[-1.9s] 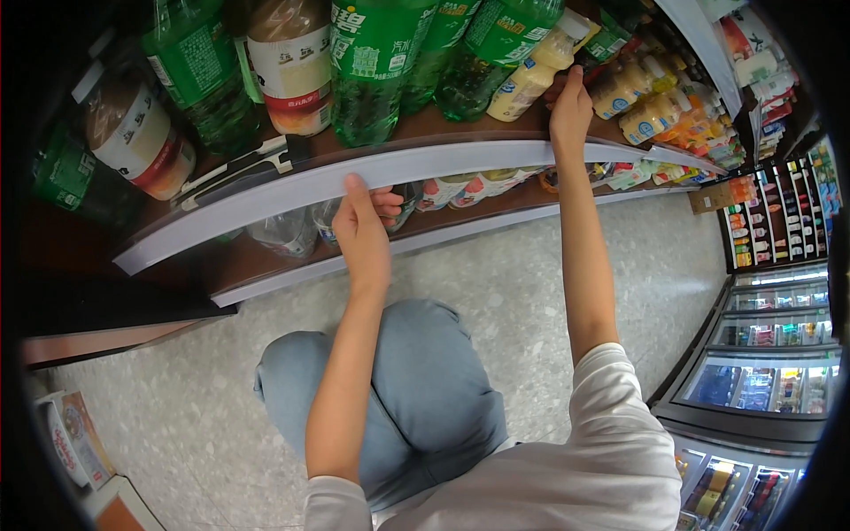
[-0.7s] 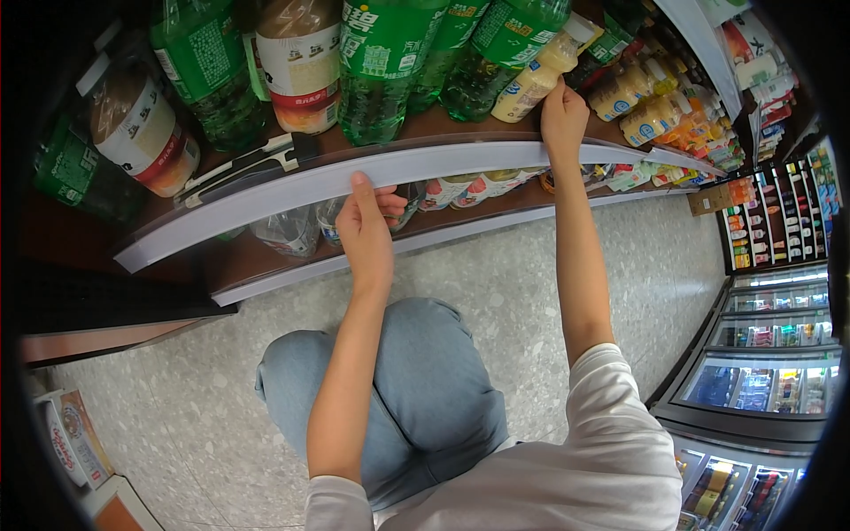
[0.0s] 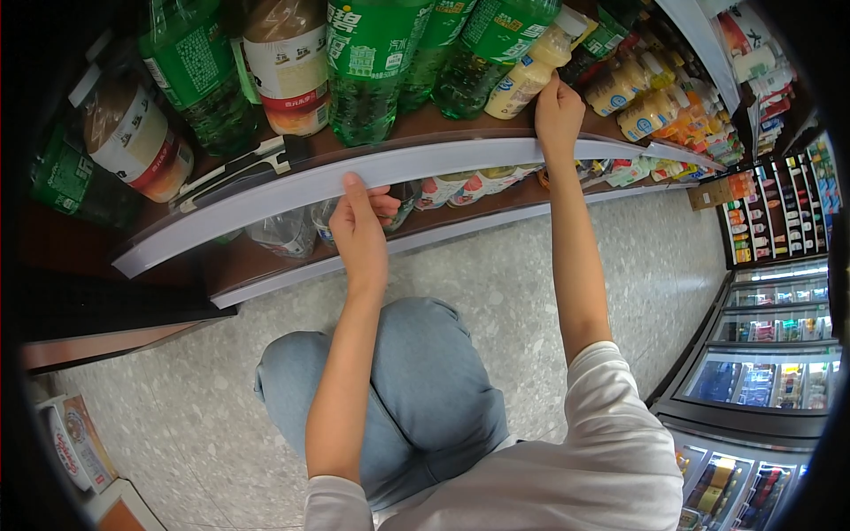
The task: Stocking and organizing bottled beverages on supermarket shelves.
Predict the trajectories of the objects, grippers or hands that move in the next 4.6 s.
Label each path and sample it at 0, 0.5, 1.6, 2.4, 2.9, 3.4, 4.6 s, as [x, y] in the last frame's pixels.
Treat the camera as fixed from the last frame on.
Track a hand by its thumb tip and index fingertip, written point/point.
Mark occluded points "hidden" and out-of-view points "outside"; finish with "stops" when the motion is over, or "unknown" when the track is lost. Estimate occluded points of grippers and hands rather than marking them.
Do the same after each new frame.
right hand: [551, 68]/[538, 86] [548, 70]/[539, 87] [544, 72]/[550, 104] [541, 74]/[541, 89] [548, 69]/[544, 87] [549, 71]/[549, 84] [560, 79]/[559, 87]

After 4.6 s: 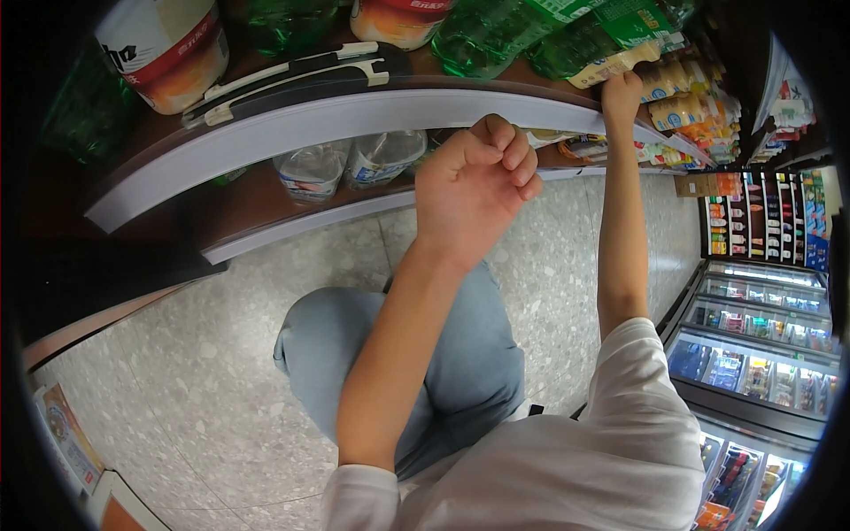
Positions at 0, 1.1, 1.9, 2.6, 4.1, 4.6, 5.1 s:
small green Sprite bottle: hidden hidden hidden hidden [631, 42] [647, 52] [668, 69]
left hand: [485, 146]/[488, 152] [456, 151]/[448, 147] [543, 130]/[545, 133] [504, 88]/[514, 76] [527, 82]/[512, 101] stops
right hand: [614, 61]/[606, 67] [619, 75]/[615, 76] [602, 49]/[587, 56] [568, 60]/[554, 82] [596, 35]/[619, 37] [610, 78]/[618, 51] [633, 7]/[638, 0]

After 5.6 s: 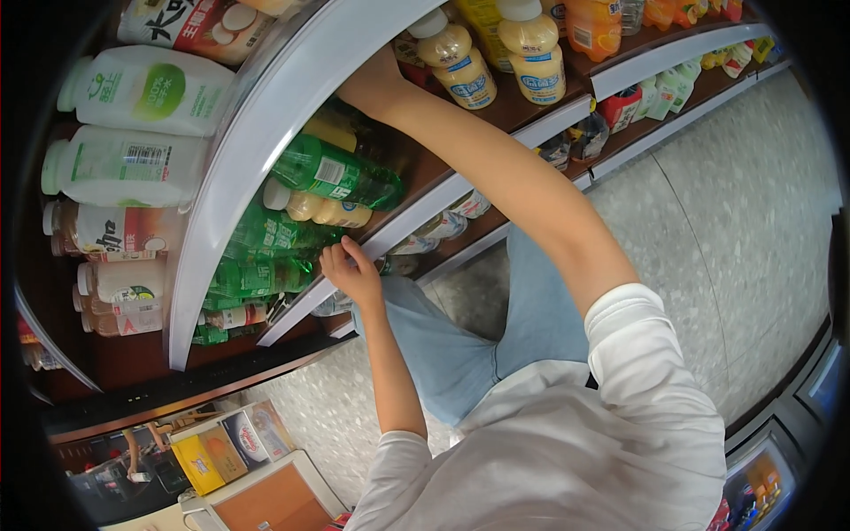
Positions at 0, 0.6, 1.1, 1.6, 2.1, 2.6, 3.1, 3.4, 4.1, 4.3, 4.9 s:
small green Sprite bottle: hidden [347, 111] [366, 127] stops
cream yogurt drink bottle with white cap: [456, 62] [456, 62] [456, 62] [447, 57] [389, 86] [384, 102] hidden hidden hidden hidden hidden
cream yogurt drink bottle with white cap: [533, 53] [533, 53] [533, 53] [533, 53] [533, 53] [533, 53] [533, 53] [529, 44] [533, 46] [532, 47] [431, 66]
dark drink bottle with red label: [416, 59] [416, 59] [416, 59] [416, 59] [416, 59] [416, 59] [416, 59] [416, 59] [451, 41] [480, 61] [396, 122]
left hand: [345, 237]/[351, 253] [342, 239]/[350, 255] [345, 240]/[352, 254] [350, 244]/[346, 245] [373, 234]/[373, 236] [434, 208]/[397, 181] [447, 164]/[397, 139] [462, 97]/[413, 73] [474, 39]/[411, 17] [500, 80]/[429, 33] [438, 133]/[340, 117]
right hand: [317, 58]/[312, 43] [328, 131]/[350, 79] [378, 104]/[403, 55] [427, 73]/[464, 19] [382, 106]/[381, 64] [404, 103]/[400, 90] [510, 99]/[510, 87] [528, 82]/[570, 50] [518, 83]/[562, 49] [516, 83]/[557, 47] [439, 95]/[460, 54]

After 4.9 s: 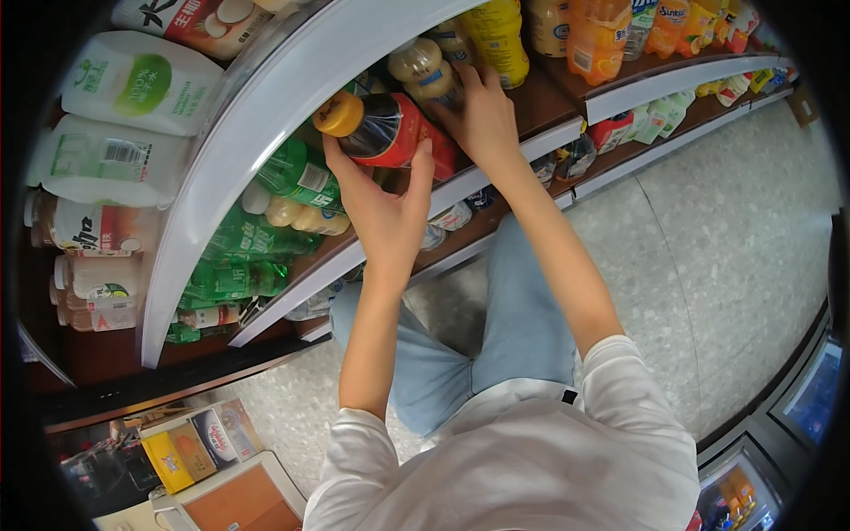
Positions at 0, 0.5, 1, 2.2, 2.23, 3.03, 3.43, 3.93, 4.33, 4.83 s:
dark drink bottle with red label: [386, 131] [400, 111] [421, 73] stops
yellow lemon tea bottle: [498, 40] [498, 40] [498, 40] [501, 57] [498, 61] [392, 129] [392, 129] [399, 121] [415, 103] [415, 101]
cream yogurt drink bottle with white cap: [452, 42] [452, 42] [452, 42] [452, 42] [452, 42] [452, 42] [455, 37] [512, 57] [510, 58] [509, 67]
left hand: [429, 146]/[330, 121] [439, 123]/[340, 94] [447, 65]/[366, 41] [445, 210]/[425, 177] [445, 210]/[425, 177] [439, 207]/[400, 177] [440, 206]/[406, 177] [445, 177]/[392, 151] [458, 158]/[409, 129] [473, 136]/[415, 109]
right hand: [432, 105]/[458, 65] [467, 75]/[467, 65] [499, 91]/[506, 84] [485, 102]/[526, 77] [485, 109]/[526, 82] [453, 65]/[474, 47] [442, 57]/[473, 22] [495, 93]/[529, 47] [492, 94]/[529, 48] [494, 106]/[523, 52]

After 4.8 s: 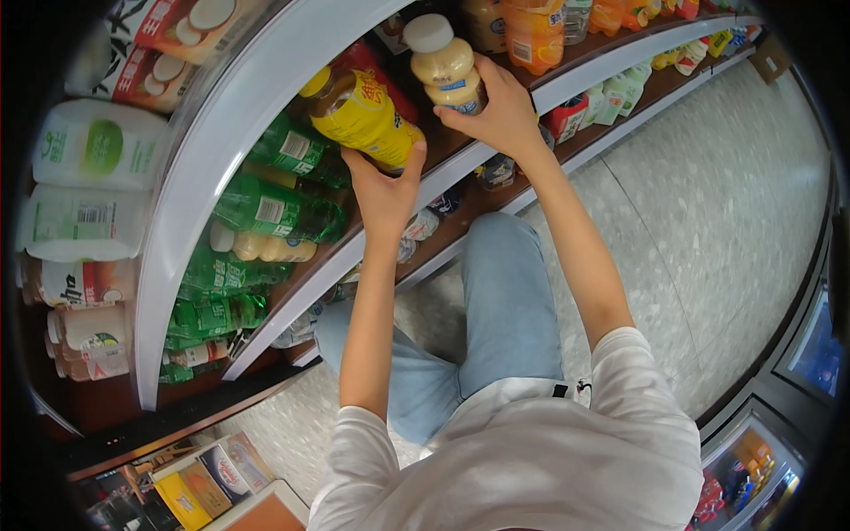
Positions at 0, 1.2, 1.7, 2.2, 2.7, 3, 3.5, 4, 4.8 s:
yellow lemon tea bottle: [364, 119] [370, 87] [366, 71] [371, 95] [354, 94] [345, 94] [345, 103] stops
cream yogurt drink bottle with white cap: [446, 72] [446, 87] [445, 86] [447, 84] [446, 85] [412, 80] [404, 74] [385, 68] [385, 68]
left hand: [423, 146]/[364, 127] [416, 116]/[389, 90] [411, 94]/[369, 79] [413, 123]/[325, 110] [399, 130]/[375, 100] [407, 129]/[387, 102] [439, 141]/[433, 125] [437, 143]/[428, 148] [434, 142]/[426, 143]
right hand: [440, 112]/[463, 53] [431, 118]/[451, 71] [433, 119]/[453, 73] [435, 119]/[455, 73] [444, 135]/[462, 70] [415, 131]/[440, 72] [422, 117]/[444, 82] [474, 89]/[477, 77] [496, 60]/[541, 36]

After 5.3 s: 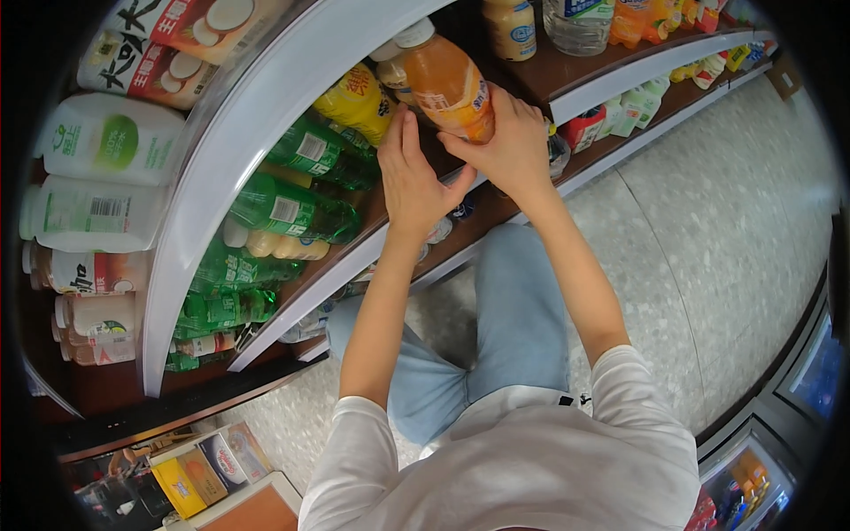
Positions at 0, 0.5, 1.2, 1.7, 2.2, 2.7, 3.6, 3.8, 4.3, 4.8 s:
orange juice drink bottle: [446, 84] [451, 86] [470, 63] [463, 47] stops
left hand: [469, 160]/[410, 112] [472, 157]/[418, 107] [478, 156]/[438, 107] [479, 157]/[445, 117] [480, 157]/[449, 146] [475, 156]/[449, 145] [476, 154]/[446, 151] [476, 154]/[446, 147] stops
right hand: [447, 136]/[482, 88] [449, 148]/[486, 84] [484, 117]/[516, 80] [478, 71]/[497, 50] [520, 82]/[531, 74] [532, 89]/[530, 79] [521, 92]/[530, 89] [523, 93]/[532, 90] [523, 93]/[531, 89] [524, 92]/[531, 96]

